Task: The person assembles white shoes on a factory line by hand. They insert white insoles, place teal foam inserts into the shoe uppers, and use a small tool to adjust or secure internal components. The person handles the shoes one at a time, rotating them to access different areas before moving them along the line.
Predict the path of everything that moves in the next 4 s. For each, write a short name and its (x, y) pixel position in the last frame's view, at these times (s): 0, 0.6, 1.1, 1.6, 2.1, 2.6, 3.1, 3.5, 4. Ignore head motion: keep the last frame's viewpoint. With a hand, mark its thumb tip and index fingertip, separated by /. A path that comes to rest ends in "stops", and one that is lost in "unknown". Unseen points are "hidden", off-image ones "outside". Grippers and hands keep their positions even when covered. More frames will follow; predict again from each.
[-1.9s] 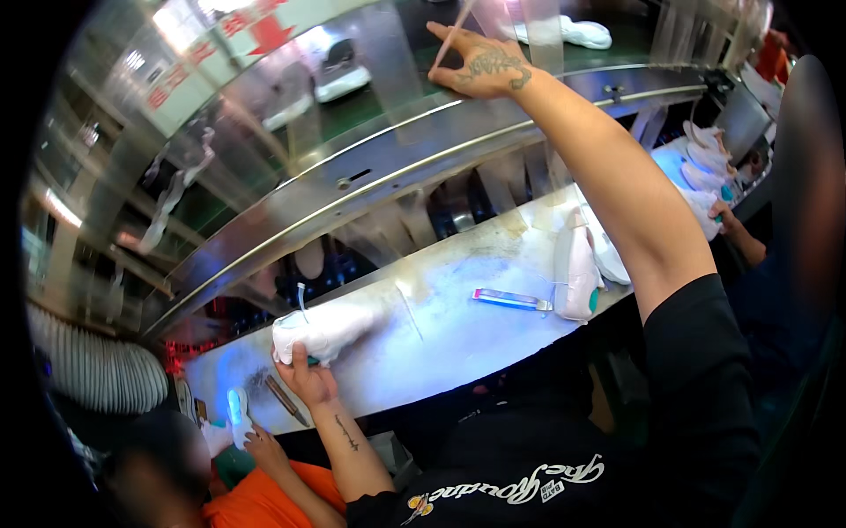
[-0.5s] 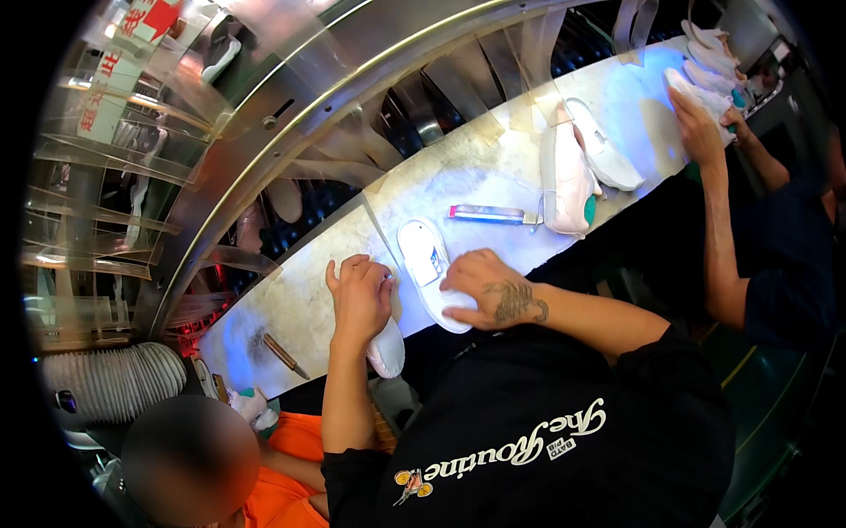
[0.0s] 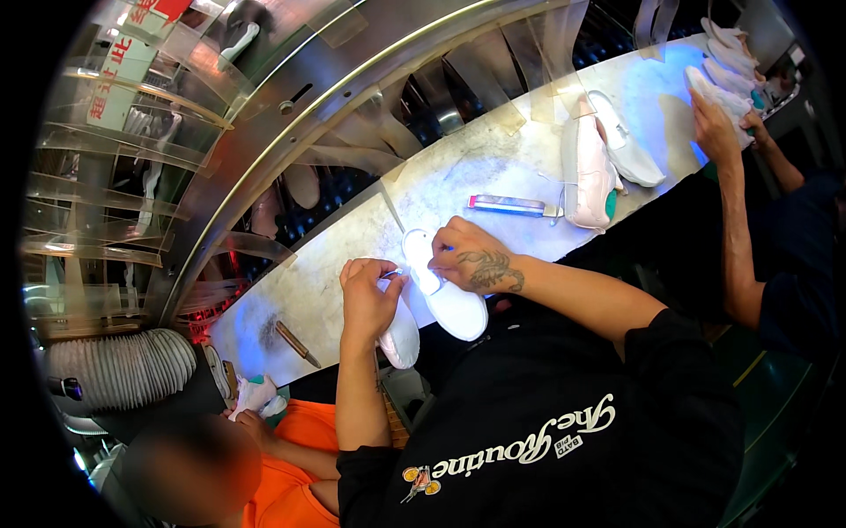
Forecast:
white shoe sole: (443, 286) (434, 294) (435, 294) (440, 291) (438, 290) (439, 289) (438, 291) (434, 303) (433, 302)
left hand: (400, 280)/(395, 268) (403, 284)/(402, 274) (404, 282)/(402, 277) (409, 280)/(409, 278) (426, 288)/(406, 274) (416, 286)/(401, 269) (401, 276)/(399, 272) (405, 281)/(402, 277) (405, 286)/(403, 282)
right hand: (441, 273)/(436, 270) (422, 279)/(422, 273) (420, 278)/(422, 274) (420, 277)/(422, 273) (440, 292)/(428, 262) (421, 270)/(430, 258) (428, 274)/(426, 267) (422, 280)/(422, 273) (422, 281)/(423, 275)

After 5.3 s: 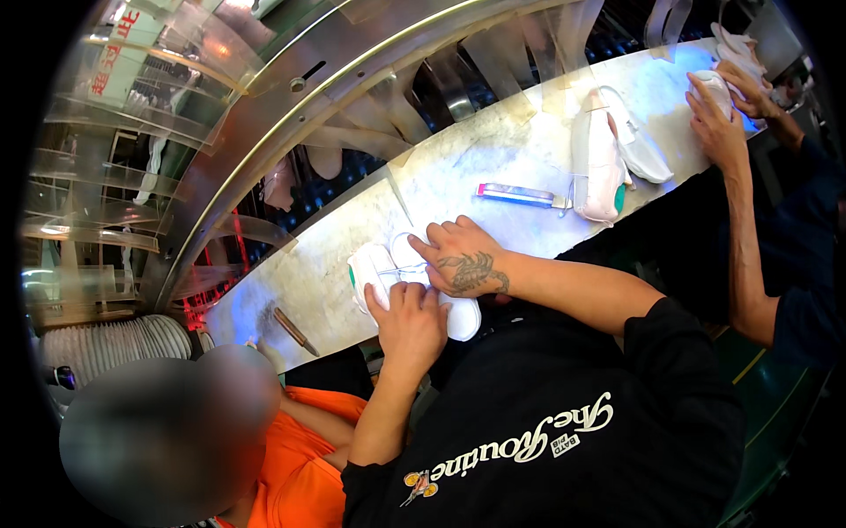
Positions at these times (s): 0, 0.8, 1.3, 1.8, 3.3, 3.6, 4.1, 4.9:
white and pink shoe upper on a teal last: (377, 281) (399, 297) (427, 293) (434, 299) (446, 296) (455, 296) (467, 291) (478, 278)
white shoe sole: (436, 285) (434, 322) (460, 342) (466, 339) (467, 344) (479, 338) (486, 333) (497, 314)
left hand: (443, 307)/(432, 295) (400, 341)/(374, 323) (453, 363)/(432, 336) (452, 351)/(436, 343) (489, 347)/(448, 339) (490, 341)/(446, 337) (501, 342)/(463, 337) (507, 321)/(471, 313)
right hand: (435, 273)/(414, 240) (447, 365)/(421, 349) (473, 337)/(466, 323) (464, 341)/(461, 326) (489, 333)/(464, 300) (488, 348)/(471, 309) (511, 333)/(492, 297) (511, 321)/(504, 286)

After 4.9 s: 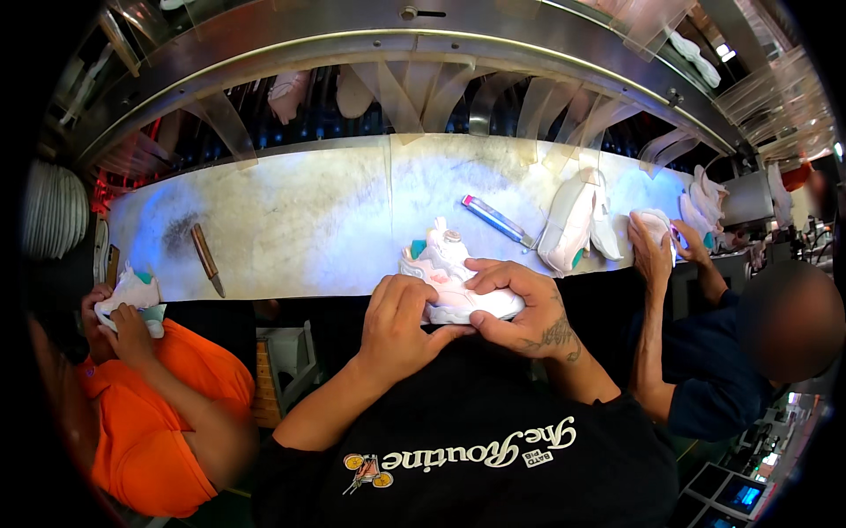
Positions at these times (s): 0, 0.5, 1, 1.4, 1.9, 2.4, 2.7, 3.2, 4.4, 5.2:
white and pink shoe upper on a teal last: (452, 275) (450, 273) (452, 277) (464, 273) (465, 290) (399, 296) (408, 300) (418, 302) (382, 292) (358, 278)
white shoe sole: (457, 314) (460, 314) (463, 315) (473, 308) (461, 324) (403, 334) (408, 350) (417, 347) (379, 341) (355, 319)
left hand: (457, 325)/(433, 306) (462, 331)/(432, 323) (457, 318)/(440, 291) (472, 304)/(476, 254) (456, 313)/(449, 256) (390, 365)/(374, 298) (406, 368)/(394, 304) (411, 368)/(394, 303) (392, 366)/(365, 319) (344, 325)/(325, 277)
right hand: (473, 324)/(478, 290) (473, 313)/(478, 285) (480, 328)/(481, 296) (483, 322)/(505, 264) (501, 326)/(484, 265) (403, 365)/(415, 328) (397, 374)/(418, 340) (408, 372)/(428, 343) (383, 351)/(390, 334) (358, 335)/(363, 300)

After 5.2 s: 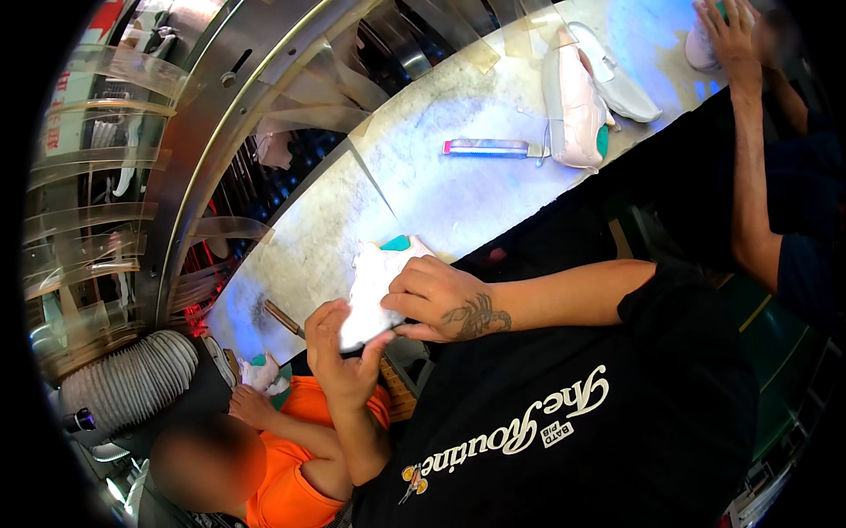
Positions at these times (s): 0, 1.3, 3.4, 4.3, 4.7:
white and pink shoe upper on a teal last: (378, 288) (369, 267) (376, 284) (374, 266) (385, 235)
white shoe sole: (393, 323) (378, 294) (392, 312) (390, 295) (407, 279)
left hand: (389, 332)/(345, 307) (389, 304)/(331, 275) (371, 310)/(341, 305) (371, 295)/(324, 275) (341, 268)/(338, 255)
right hand: (407, 333)/(390, 306) (382, 305)/(385, 271) (397, 324)/(370, 278) (430, 316)/(422, 281) (451, 248)/(435, 203)

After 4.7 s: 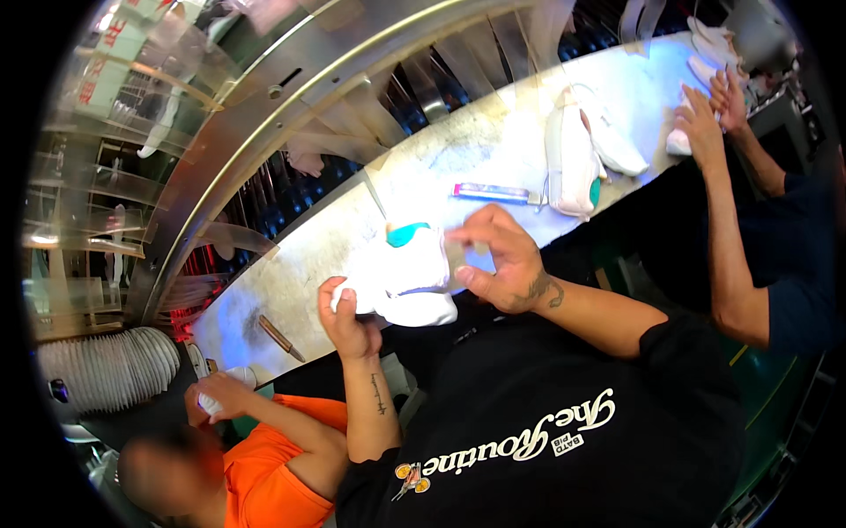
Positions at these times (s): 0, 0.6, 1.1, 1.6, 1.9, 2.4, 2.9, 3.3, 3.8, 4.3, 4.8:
white and pink shoe upper on a teal last: (390, 264) (403, 264) (396, 271) (403, 244) (400, 239) (384, 274) (388, 271) (382, 267) (382, 276) (391, 246) (393, 254)
white shoe sole: (407, 308) (427, 311) (431, 312) (416, 292) (417, 289) (407, 318) (420, 317) (414, 315) (410, 324) (414, 304) (417, 311)
left hand: (345, 290)/(343, 278) (431, 341)/(404, 319) (452, 320)/(428, 312) (452, 313)/(435, 324) (450, 313)/(429, 321) (430, 336)/(409, 333) (435, 338)/(415, 335) (432, 336)/(409, 324) (426, 351)/(402, 334) (442, 326)/(406, 320) (433, 335)/(404, 316)
right hand: (458, 277)/(448, 235) (382, 262)/(380, 251) (376, 271)/(376, 261) (378, 235)/(378, 227) (375, 230)/(377, 222) (362, 278)/(363, 263) (364, 269)/(366, 258) (359, 267)/(360, 253) (361, 278)/(360, 265) (366, 239)/(367, 230) (372, 253)/(371, 243)

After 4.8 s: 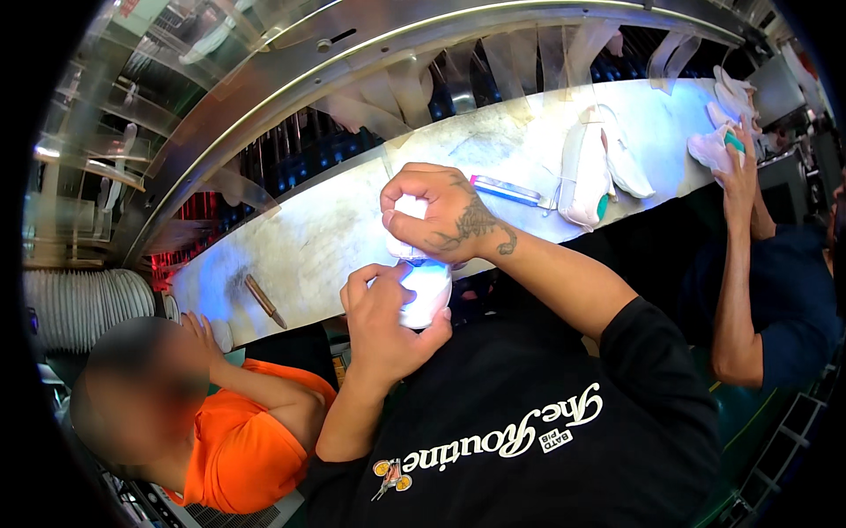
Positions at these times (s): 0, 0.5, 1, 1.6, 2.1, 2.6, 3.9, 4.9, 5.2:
white and pink shoe upper on a teal last: (410, 227) (405, 245) (416, 234) (412, 215) (387, 219) (386, 222) (391, 241) (381, 261) (381, 251)
white shoe sole: (424, 286) (425, 299) (425, 286) (414, 265) (394, 276) (405, 272) (403, 297) (394, 312) (398, 300)
left hand: (433, 314)/(409, 290) (436, 323)/(409, 296) (441, 320)/(397, 279) (432, 303)/(391, 256) (403, 302)/(376, 281) (387, 298)/(384, 281) (383, 321)/(372, 308) (384, 325)/(362, 321) (381, 317)/(371, 306)
right hand: (391, 222)/(391, 212) (390, 242)/(391, 233) (401, 237)/(399, 228) (453, 222)/(440, 179) (421, 277)/(405, 249) (434, 257)/(426, 243) (435, 282)/(436, 265) (424, 290)/(427, 280) (431, 281)/(441, 262)

